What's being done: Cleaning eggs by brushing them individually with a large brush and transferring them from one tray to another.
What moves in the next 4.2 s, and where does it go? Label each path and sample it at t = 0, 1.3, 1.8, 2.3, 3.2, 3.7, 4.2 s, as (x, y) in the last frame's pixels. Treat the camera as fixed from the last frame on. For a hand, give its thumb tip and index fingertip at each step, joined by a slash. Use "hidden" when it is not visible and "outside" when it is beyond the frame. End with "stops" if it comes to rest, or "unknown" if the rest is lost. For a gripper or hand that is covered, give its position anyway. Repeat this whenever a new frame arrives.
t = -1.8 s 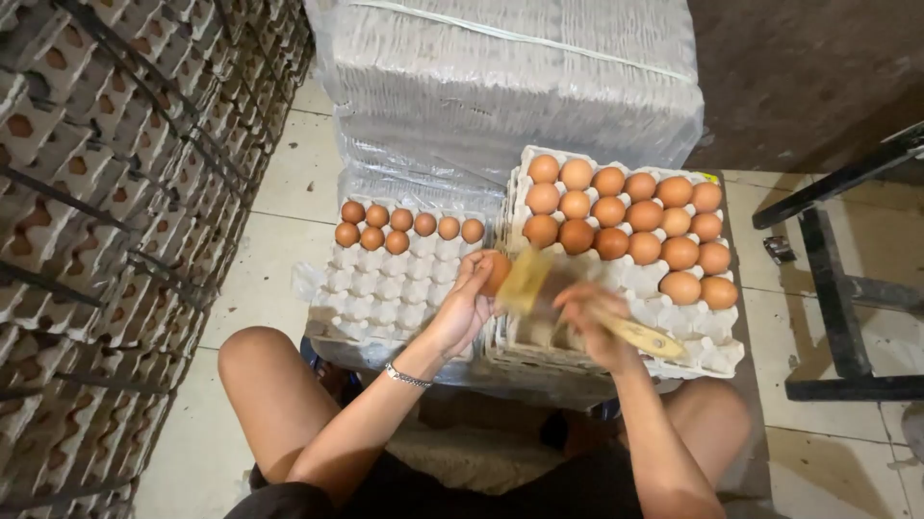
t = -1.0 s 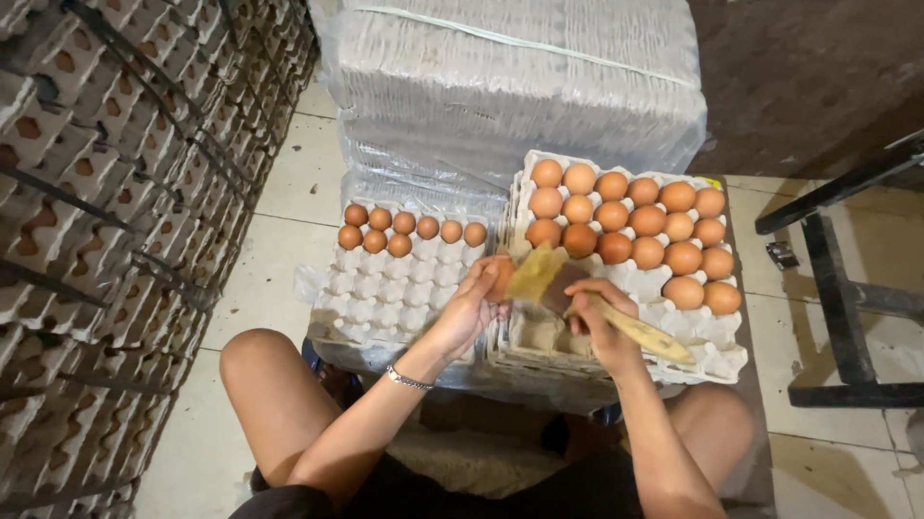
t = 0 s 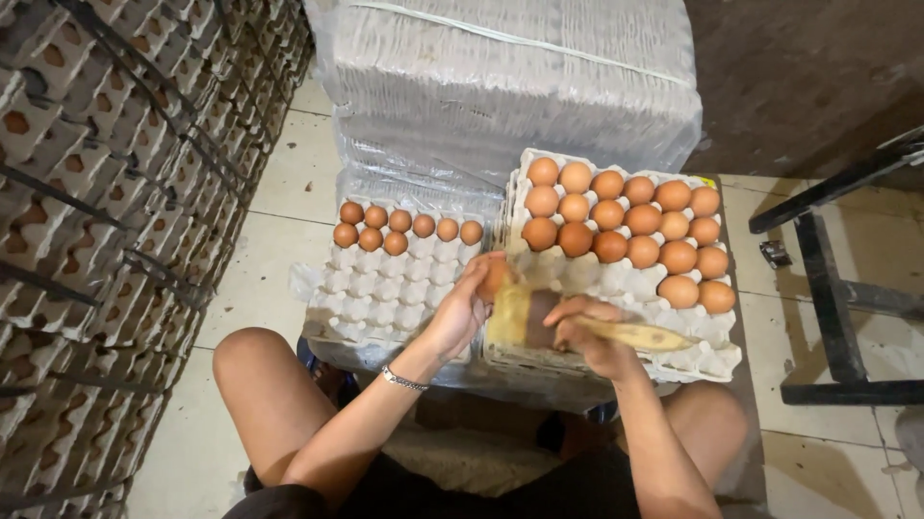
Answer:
wide wooden-handled brush: (580, 326) (581, 325) (593, 311) (588, 305) (592, 303) (584, 317) (584, 328)
right hand: (556, 324)/(546, 325) (555, 317)/(548, 321) (576, 305)/(565, 327) (571, 303)/(561, 298) (574, 294)/(565, 292) (566, 315)/(558, 309) (560, 319)/(555, 323)

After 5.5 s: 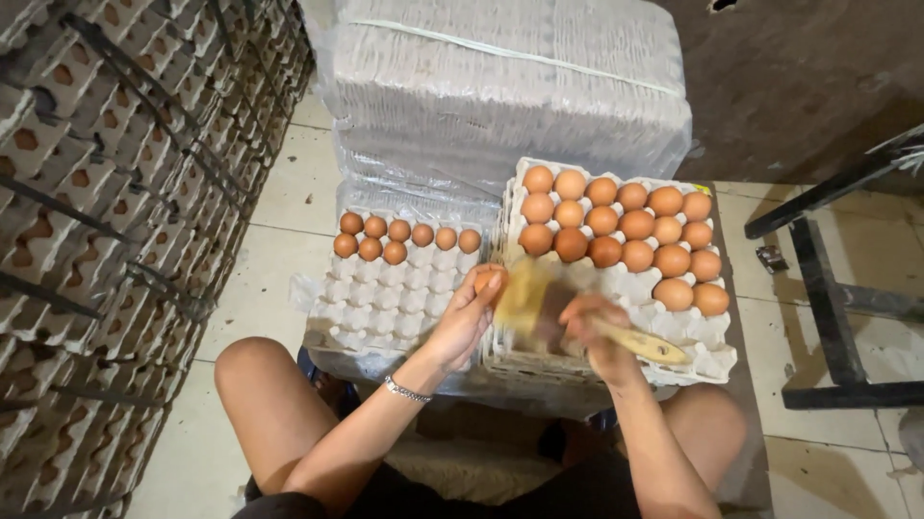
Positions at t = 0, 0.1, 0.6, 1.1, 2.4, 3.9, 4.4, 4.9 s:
right hand: (566, 315)/(562, 312) (574, 311)/(566, 313) (573, 296)/(567, 294) (566, 306)/(556, 305) (575, 294)/(569, 292) (579, 309)/(563, 316) (578, 292)/(570, 295) (568, 302)/(558, 302)

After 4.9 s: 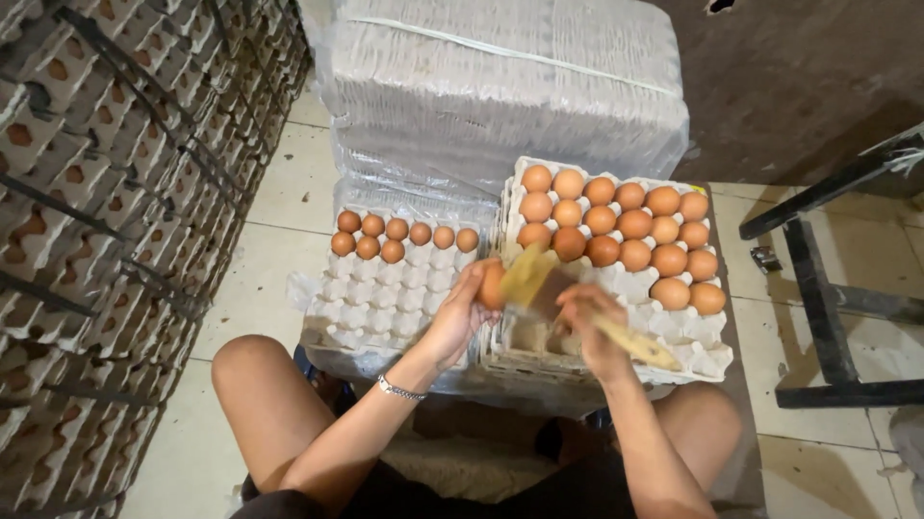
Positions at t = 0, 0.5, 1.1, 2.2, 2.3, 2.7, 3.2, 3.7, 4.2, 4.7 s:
wide wooden-handled brush: (583, 310) (575, 331) (583, 312) (587, 306) (576, 328) (574, 324) (575, 323) (584, 312) (580, 317) (576, 332)
right hand: (566, 302)/(557, 302) (548, 329)/(548, 327) (563, 305)/(554, 305) (574, 294)/(566, 295) (556, 320)/(550, 322) (550, 321)/(545, 316) (557, 320)/(550, 317) (569, 302)/(560, 303) (563, 311)/(552, 312) (546, 328)/(541, 328)

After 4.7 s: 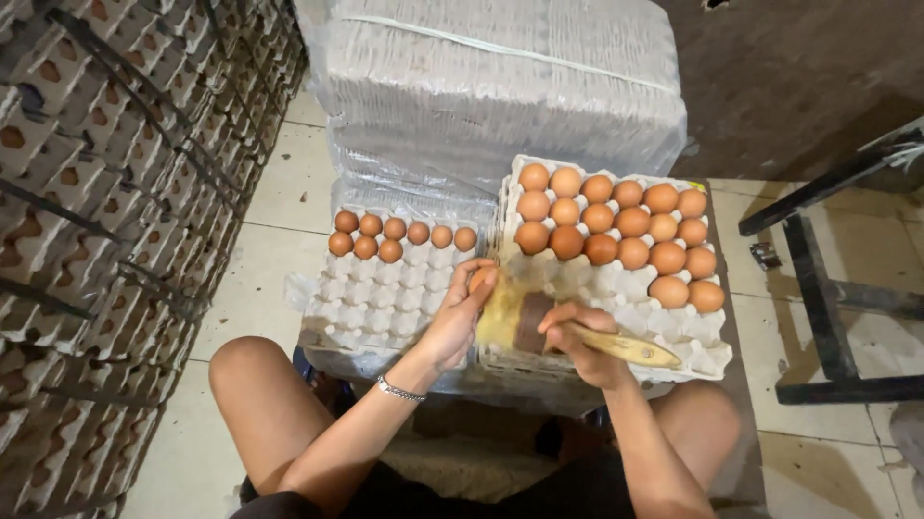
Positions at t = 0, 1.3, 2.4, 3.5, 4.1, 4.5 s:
wide wooden-handled brush: (573, 330) (576, 315) (577, 317) (585, 307) (584, 314) (571, 333)
right hand: (543, 326)/(538, 326) (567, 309)/(553, 311) (560, 311)/(551, 310) (569, 299)/(558, 302) (560, 316)/(549, 317) (545, 327)/(540, 329)

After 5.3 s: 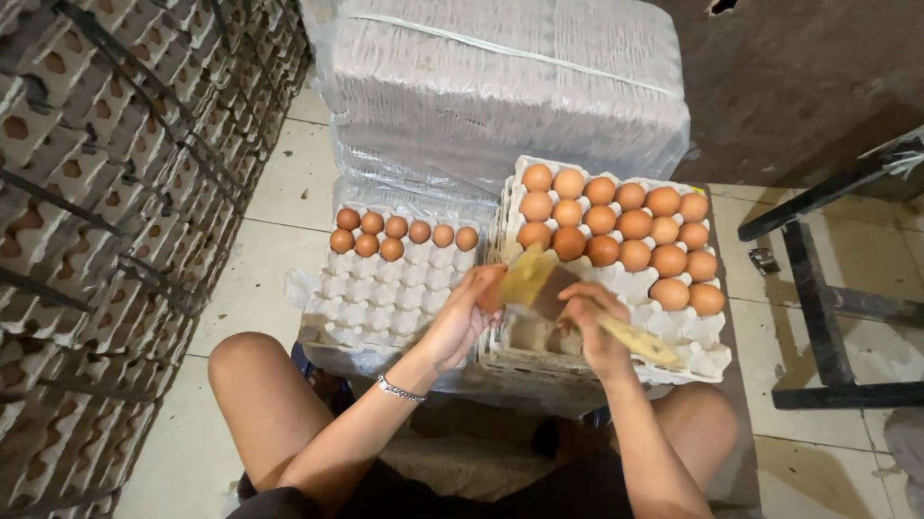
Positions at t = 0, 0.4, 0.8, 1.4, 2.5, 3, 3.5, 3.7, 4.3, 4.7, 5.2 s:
wide wooden-handled brush: (583, 308) (582, 321) (572, 329) (571, 319) (581, 311) (569, 332) (577, 325) (576, 329) (575, 330) (581, 315) (570, 333)
right hand: (570, 300)/(556, 300) (573, 310)/(560, 333) (559, 316)/(549, 316) (557, 315)/(542, 316) (571, 303)/(560, 305) (549, 323)/(539, 326) (564, 319)/(554, 334) (559, 320)/(546, 324) (560, 317)/(548, 317) (560, 312)/(548, 315) (546, 329)/(540, 331)

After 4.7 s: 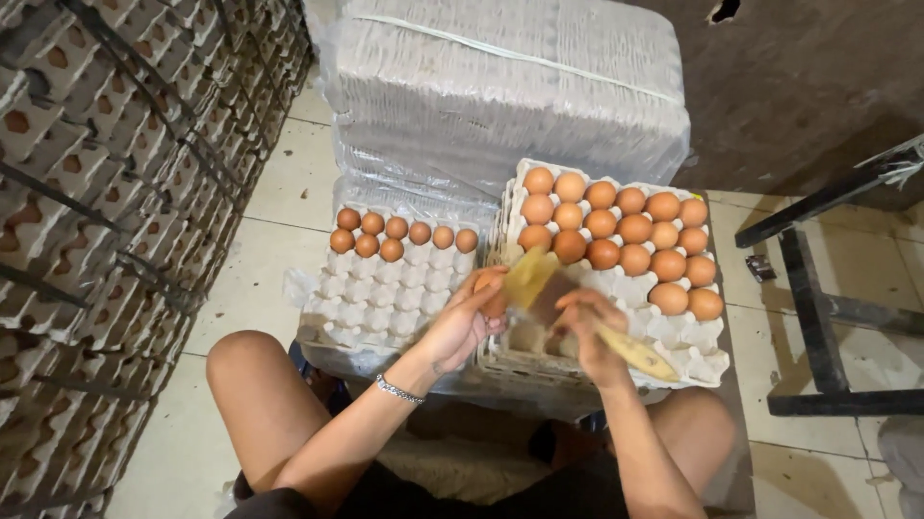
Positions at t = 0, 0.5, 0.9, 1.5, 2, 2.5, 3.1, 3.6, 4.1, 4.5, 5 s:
brown egg: (491, 293) (486, 290) (488, 288) (490, 286) (488, 289) (486, 291) (486, 290) (491, 285) (490, 289) (489, 285) (517, 299)
wide wooden-handled brush: (583, 314) (572, 332) (577, 320) (589, 309) (576, 323) (577, 331) (577, 331) (588, 315) (580, 317) (600, 331) (560, 376)
left hand: (497, 279)/(505, 269) (478, 270)/(497, 266) (478, 270)/(500, 268) (499, 278)/(504, 262) (481, 270)/(494, 267) (486, 274)/(494, 272) (493, 282)/(490, 277) (493, 280)/(495, 275) (492, 278)/(502, 270) (483, 271)/(497, 266) (511, 290)/(517, 271)
right hand: (563, 311)/(550, 314) (549, 327)/(543, 330) (557, 317)/(548, 316) (574, 299)/(564, 302) (563, 315)/(552, 314) (558, 322)/(548, 326) (561, 321)/(554, 324) (574, 307)/(559, 311) (566, 311)/(554, 311) (640, 338)/(582, 271) (530, 342)/(559, 314)

